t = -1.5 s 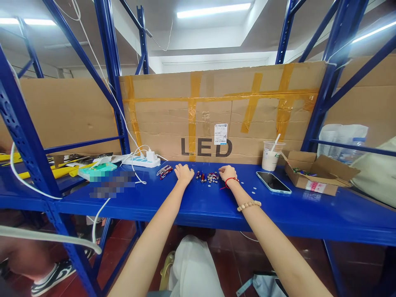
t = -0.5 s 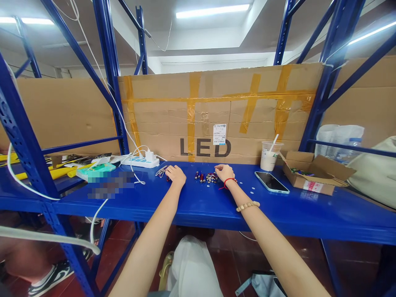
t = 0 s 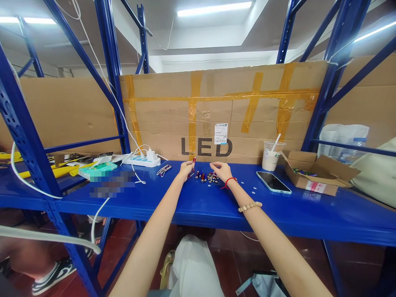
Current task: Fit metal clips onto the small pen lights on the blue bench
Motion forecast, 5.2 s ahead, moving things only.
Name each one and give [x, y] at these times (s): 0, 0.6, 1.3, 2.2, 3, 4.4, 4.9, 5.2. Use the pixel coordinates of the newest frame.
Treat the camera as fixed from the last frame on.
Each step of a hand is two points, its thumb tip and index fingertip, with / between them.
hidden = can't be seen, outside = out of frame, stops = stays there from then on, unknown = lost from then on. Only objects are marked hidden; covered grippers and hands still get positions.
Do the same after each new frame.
red pen light: [193, 163] [198, 159] [200, 162] [201, 165] [201, 169] [203, 165] [199, 165] [202, 167]
small metal clip: [212, 164] [202, 168] [207, 161] [205, 164] [203, 169] [207, 164] hidden hidden
left hand: [197, 161]/[197, 161] [203, 158]/[201, 158] [204, 158]/[201, 161] [206, 161]/[203, 167] [204, 165]/[203, 171] [204, 164]/[205, 167] [200, 164]/[201, 166] [205, 166]/[205, 166]
right hand: [211, 165]/[209, 165] [199, 173]/[199, 175] [209, 160]/[207, 160] [205, 165]/[203, 163] [203, 172]/[202, 171] [209, 165]/[207, 164] [215, 168]/[215, 175] [210, 162]/[208, 166]

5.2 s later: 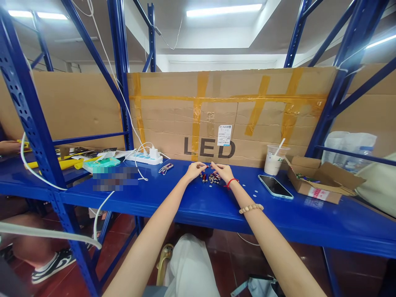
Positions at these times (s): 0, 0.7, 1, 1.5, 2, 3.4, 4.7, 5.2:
red pen light: [204, 167] [208, 168] [208, 172] [205, 172] [195, 174] [195, 174] hidden hidden
left hand: [207, 166]/[207, 166] [210, 167]/[210, 170] [211, 168]/[211, 173] [207, 174]/[210, 172] [193, 172]/[194, 170] [181, 171]/[179, 167] [200, 156]/[201, 165] [200, 153]/[202, 160]
right hand: [212, 162]/[210, 166] [211, 166]/[210, 168] [215, 163]/[214, 164] [216, 163]/[215, 165] [226, 171]/[224, 169] [219, 171]/[218, 171] [202, 164]/[201, 173] [203, 164]/[202, 168]

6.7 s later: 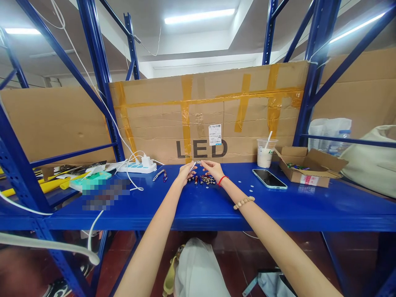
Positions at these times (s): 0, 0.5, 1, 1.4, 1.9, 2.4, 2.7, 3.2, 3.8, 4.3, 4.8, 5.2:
small metal clip: [200, 163] [201, 164] [198, 168] [198, 169] [198, 171] [199, 170] [199, 170] [200, 170] [201, 167] [204, 162] stops
left hand: [195, 160]/[196, 164] [201, 161]/[200, 169] [198, 164]/[197, 172] [196, 163]/[195, 173] [198, 164]/[195, 175] [197, 166]/[197, 171] [198, 165]/[198, 171] [198, 165]/[198, 171] [198, 162]/[197, 172] [199, 166]/[201, 174] [197, 166]/[200, 166] [202, 165]/[203, 167]
right hand: [201, 162]/[200, 162] [201, 163]/[199, 168] [197, 172]/[196, 169] [198, 172]/[197, 171] [197, 173]/[196, 174] [197, 172]/[196, 173] [198, 173]/[201, 179] [199, 173]/[205, 179] [201, 168]/[205, 175] [204, 165]/[206, 172] [205, 164]/[206, 170] [202, 163]/[201, 164]

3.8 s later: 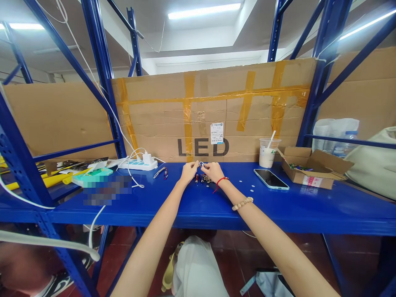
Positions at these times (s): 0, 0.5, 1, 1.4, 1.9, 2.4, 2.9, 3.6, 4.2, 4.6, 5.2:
silver pen light: [199, 164] [199, 167] [196, 165] [199, 166] [200, 167] [200, 166] [200, 167] [201, 166] [203, 175] [197, 173] [190, 175]
small metal clip: [202, 165] [205, 161] [207, 162] [204, 162] [204, 163] [204, 163] [203, 163] [206, 162] [210, 159] [209, 168] hidden
left hand: [198, 160]/[198, 171] [200, 165]/[201, 173] [198, 164]/[200, 164] [203, 164]/[204, 165] [205, 164]/[202, 172] [205, 164]/[205, 170] [206, 164]/[206, 169] [203, 167]/[204, 171] [206, 177]/[208, 176] [201, 169]/[203, 170] [185, 168]/[185, 171]
right hand: [201, 166]/[205, 174] [205, 163]/[207, 170] [206, 163]/[207, 169] [203, 162]/[202, 163] [203, 163]/[202, 164] [203, 163]/[202, 164] [203, 163]/[201, 163] [205, 162]/[203, 163] [209, 158]/[208, 160] [210, 168]/[209, 168] [213, 171]/[212, 171]

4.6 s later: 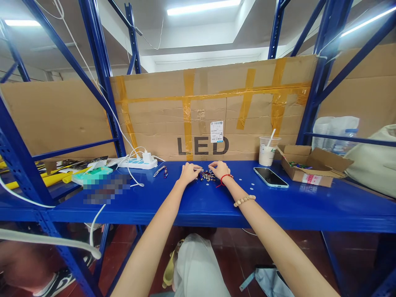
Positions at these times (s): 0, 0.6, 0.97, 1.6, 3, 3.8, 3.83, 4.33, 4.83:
left hand: [201, 168]/[203, 169] [185, 167]/[185, 169] [179, 171]/[174, 169] [189, 169]/[186, 173] [181, 162]/[179, 165] [181, 158]/[183, 162] stops

